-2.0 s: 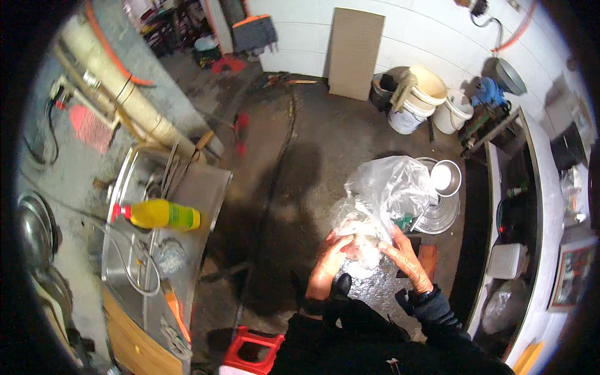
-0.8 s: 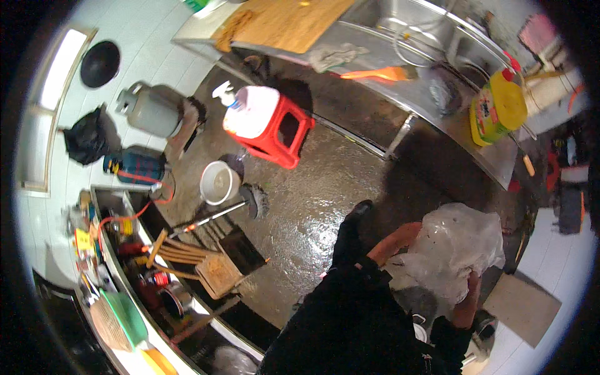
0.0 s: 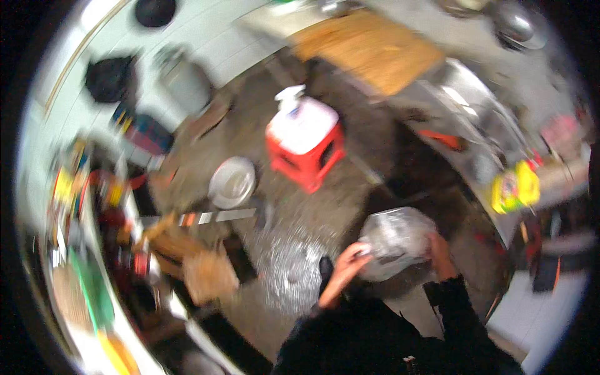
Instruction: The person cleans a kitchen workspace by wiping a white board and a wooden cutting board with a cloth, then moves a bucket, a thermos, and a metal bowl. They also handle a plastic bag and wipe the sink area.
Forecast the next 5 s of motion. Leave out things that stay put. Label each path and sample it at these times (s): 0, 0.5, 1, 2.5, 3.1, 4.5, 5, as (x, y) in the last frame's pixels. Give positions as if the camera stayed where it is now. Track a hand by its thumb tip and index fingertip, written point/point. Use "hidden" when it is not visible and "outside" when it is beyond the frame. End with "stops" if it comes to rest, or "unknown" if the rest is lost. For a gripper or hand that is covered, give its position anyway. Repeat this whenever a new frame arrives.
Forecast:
clear plastic bag: (396, 241) (386, 225) (431, 231) (427, 263) (449, 284) (437, 243) (431, 241)
crumpled blue-grey rag: (484, 169) (484, 169) (484, 169) (478, 176) (455, 181) (486, 170) (486, 170)
left hand: (369, 257)/(367, 247) (322, 234)/(321, 233) (380, 215)/(377, 215) (469, 188)/(483, 179) (463, 167)/(455, 161) (375, 122)/(375, 117) (362, 122)/(357, 114)
right hand: (430, 234)/(425, 235) (432, 242)/(421, 242) (460, 255)/(457, 252) (425, 303)/(421, 304) (456, 309)/(452, 306) (452, 272)/(450, 277) (458, 264)/(452, 262)

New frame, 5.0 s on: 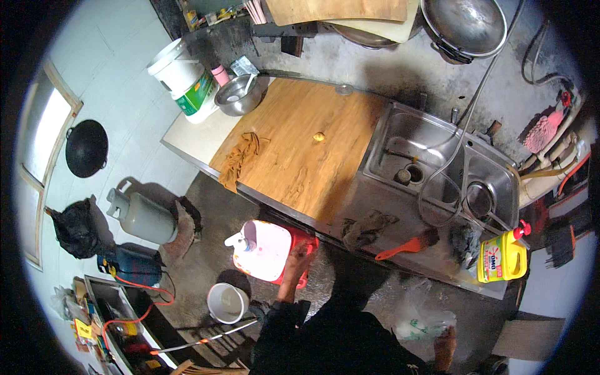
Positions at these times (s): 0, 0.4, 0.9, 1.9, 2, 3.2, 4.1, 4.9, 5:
clear plastic bag: (422, 317) (427, 323) (406, 317) (419, 314) (419, 313) (399, 308) (363, 325) (380, 328) (378, 331)
orange-brown cloth: (238, 157) (238, 157) (247, 153) (351, 202) (348, 200) stops
round metal drain cover: (344, 90) (344, 90) (344, 90) (344, 90) (344, 90) (344, 90) (345, 89) (375, 117) (371, 114)
left hand: (312, 252)/(305, 240) (255, 196)/(242, 182) (242, 164)/(239, 154) (346, 197)/(344, 186) (344, 184)/(344, 171) (283, 145)/(291, 139) (345, 97)/(337, 86) (370, 129)/(369, 110) (367, 125)/(365, 107)
right hand: (453, 329)/(447, 328) (442, 340)/(437, 344) (434, 335)/(430, 334) (444, 332)/(440, 332) (443, 335)/(437, 334) (429, 322)/(423, 326) (371, 346)/(367, 348) (376, 349)/(370, 350) (375, 356)/(368, 357)

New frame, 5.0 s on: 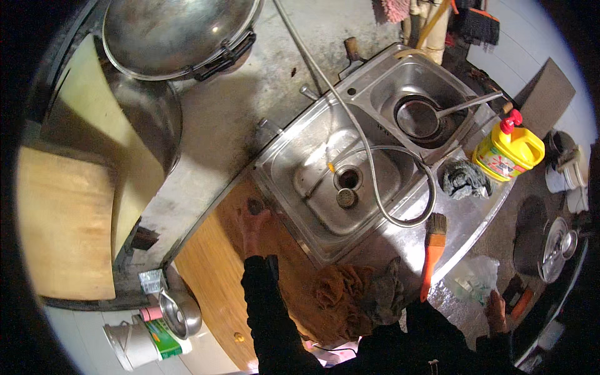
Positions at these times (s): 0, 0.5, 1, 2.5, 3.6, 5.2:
clear plastic bag: (473, 279) (471, 284) (463, 287) (475, 249) hidden (461, 276)
orange-brown cloth: (341, 295) (341, 295) (341, 295) (311, 296) (201, 237) (309, 255)
round metal drain cover: (255, 205) (251, 210) (259, 203) (462, 215) stops
left hand: (266, 211)/(244, 199) (259, 216)/(239, 202) (274, 207)/(254, 185) (298, 289)/(289, 279) (193, 242)/(188, 242) (317, 262)/(311, 254)
right hand: (493, 293)/(490, 299) (496, 290)/(491, 294) (486, 296)/(482, 303) (487, 256)/(486, 256) unknown

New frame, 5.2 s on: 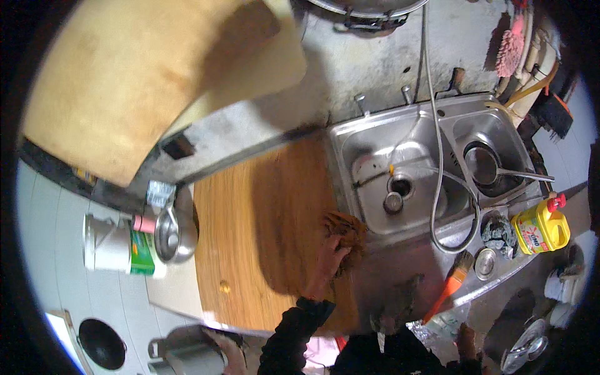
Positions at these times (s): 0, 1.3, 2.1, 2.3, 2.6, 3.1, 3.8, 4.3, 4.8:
clear plastic bag: (446, 323) (462, 307) hidden hidden hidden (446, 332) (435, 333) stops
orange-brown cloth: (344, 236) (354, 234) (322, 255) (229, 236) (246, 221) (207, 195) (279, 159) (345, 131) (327, 146)
left hand: (346, 247)/(343, 237) (351, 252)/(344, 241) (320, 252)/(313, 237) (241, 241)/(229, 235) (257, 225)/(245, 218) (209, 190)/(207, 185) (296, 142)/(288, 135) (351, 145)/(355, 132) (328, 154)/(322, 136)
right hand: (461, 325)/(459, 328) (483, 308)/(483, 309) (474, 301)/(478, 287) (472, 291)/(477, 279) (468, 289)/(473, 281) (468, 301)/(460, 306) (462, 309)/(455, 311) (464, 307)/(454, 313) (449, 315)/(455, 312)

